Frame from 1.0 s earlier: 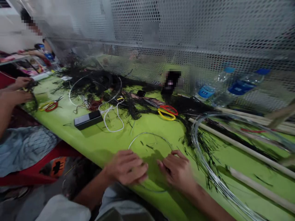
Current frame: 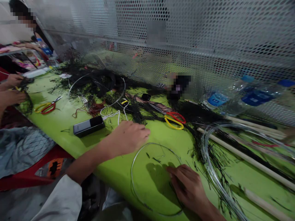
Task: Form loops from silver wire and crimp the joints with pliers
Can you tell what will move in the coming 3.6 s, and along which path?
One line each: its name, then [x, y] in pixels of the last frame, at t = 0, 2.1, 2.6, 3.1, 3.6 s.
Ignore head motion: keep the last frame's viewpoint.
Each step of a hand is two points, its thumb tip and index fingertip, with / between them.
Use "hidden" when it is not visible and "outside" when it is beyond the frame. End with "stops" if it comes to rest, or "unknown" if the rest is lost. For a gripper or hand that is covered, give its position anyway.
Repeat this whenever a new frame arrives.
small bundle of black netting: [136, 112] [135, 96] [134, 103] [133, 111] [131, 114]
left hand: [145, 134]/[142, 135] [131, 95]/[129, 94] unknown
right hand: [171, 173]/[166, 170] [134, 110]/[134, 110] [136, 118]/[133, 117] [180, 151]/[176, 152] [174, 89]/[180, 89]

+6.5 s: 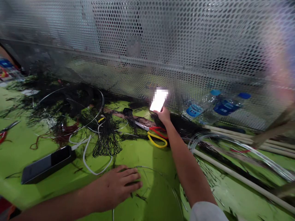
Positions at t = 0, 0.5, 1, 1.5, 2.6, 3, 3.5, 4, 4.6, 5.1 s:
silver wire loop: [147, 203] [147, 203] [147, 203] [147, 203] [146, 209] [143, 213] [141, 202] [142, 202] [159, 206] [166, 210]
short thin binding wire: hidden hidden hidden hidden hidden [179, 143] hidden hidden [208, 193] [220, 195]
left hand: [132, 194]/[142, 185] [133, 193]/[142, 185] [127, 179]/[139, 174] [128, 169]/[135, 170] [126, 168]/[129, 168] [137, 162]/[143, 159] [142, 165]/[144, 160] [142, 161]/[143, 160] [146, 166]/[152, 165] [152, 187]/[158, 180]

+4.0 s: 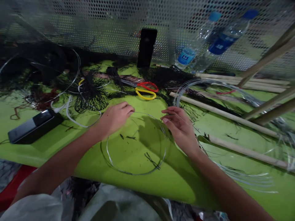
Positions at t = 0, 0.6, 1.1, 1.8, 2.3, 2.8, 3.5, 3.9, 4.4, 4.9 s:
silver wire loop: [136, 143] [148, 139] [154, 140] [175, 115] [163, 113] [151, 123] [151, 143] [148, 143] [147, 153] [143, 157]
short thin binding wire: hidden [189, 115] [199, 112] [234, 109] [221, 112] [194, 128] [158, 149] [150, 149] [146, 138] [138, 119]
left hand: [131, 111]/[133, 112] [127, 100]/[135, 99] [134, 114]/[139, 105] [136, 110]/[144, 116] [127, 99]/[130, 104] [134, 107]/[141, 111] [138, 112]/[142, 115] [137, 112]/[140, 115] [143, 120]/[142, 120] [145, 123]/[142, 123]
right hand: [163, 118]/[167, 110] [180, 114]/[186, 109] [187, 112]/[196, 108] [219, 105]/[238, 104] [205, 110]/[211, 103] [182, 139]/[186, 148] [142, 123]/[137, 125] [146, 136]/[144, 140] [146, 130]/[141, 129] [143, 125]/[139, 126]

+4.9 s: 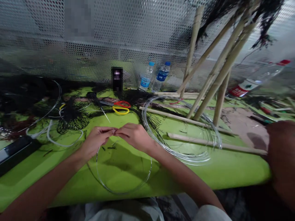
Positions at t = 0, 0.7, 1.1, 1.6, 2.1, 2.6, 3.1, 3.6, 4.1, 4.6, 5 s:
silver wire loop: [124, 163] [121, 165] [120, 165] [119, 167] [119, 168] [119, 163] [117, 163] [118, 162] [117, 161] stops
short thin binding wire: [114, 129] [117, 130] [117, 132] [117, 135] [118, 138] [114, 135] [115, 134] [116, 131] [116, 131] [117, 136] [115, 135]
left hand: [119, 130]/[118, 133] [119, 133]/[119, 137] [118, 135]/[118, 138] [118, 136]/[117, 139] [118, 138]/[118, 142] [115, 133]/[115, 135] [117, 132]/[116, 135] [116, 133]/[118, 134] [115, 131]/[116, 134] [116, 136]/[117, 139] [114, 132]/[116, 135]
right hand: [118, 133]/[115, 134] [116, 129]/[119, 131] [116, 133]/[120, 132] [127, 133]/[119, 131] [124, 138]/[115, 136] [115, 142]/[114, 144] [121, 138]/[117, 136] [115, 132]/[117, 135] [120, 135]/[117, 133] [117, 138]/[118, 143] [120, 136]/[117, 134]

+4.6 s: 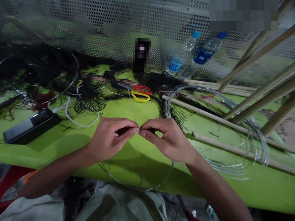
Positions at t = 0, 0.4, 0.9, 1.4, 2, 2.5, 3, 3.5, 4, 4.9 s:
silver wire loop: [137, 160] [134, 156] [136, 158] [136, 154] [135, 152] [135, 153] [133, 152] stops
left hand: [139, 129]/[139, 131] [136, 123]/[136, 126] [138, 124]/[136, 127] [136, 124]/[135, 126] [136, 122]/[134, 125] [137, 124]/[136, 126] [135, 123]/[135, 125] [136, 122]/[134, 124] [137, 125]/[137, 127] [136, 123]/[135, 125]
right hand: [140, 131]/[140, 137] [141, 128]/[138, 126] [137, 122]/[140, 131] [142, 128]/[137, 127] [143, 128]/[136, 125] [136, 124]/[137, 132] [141, 128]/[138, 124] [139, 128]/[136, 128] [137, 122]/[140, 132] [140, 128]/[135, 128]

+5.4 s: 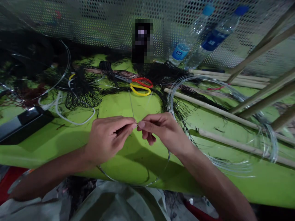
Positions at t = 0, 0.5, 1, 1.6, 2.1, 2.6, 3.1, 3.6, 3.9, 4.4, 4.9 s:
silver wire loop: [134, 156] [132, 152] [131, 153] [130, 151] [130, 150] [129, 151] [131, 154] [129, 150] [129, 152] [132, 154] [129, 150]
left hand: [136, 125]/[137, 126] [134, 121]/[133, 123] [135, 121]/[135, 123] [135, 120]/[133, 123] [134, 119]/[133, 122] [132, 118]/[132, 122] [135, 120]/[135, 124] [134, 119]/[134, 122] [134, 119]/[133, 124] [135, 119]/[134, 125] [133, 118]/[133, 123]
right hand: [136, 121]/[139, 134] [142, 128]/[138, 123] [138, 126]/[137, 131] [138, 115]/[140, 129] [140, 125]/[137, 122] [138, 124]/[135, 123] [136, 119]/[139, 133] [140, 124]/[136, 123] [138, 122]/[135, 129] [136, 119]/[137, 127] [140, 123]/[136, 122]

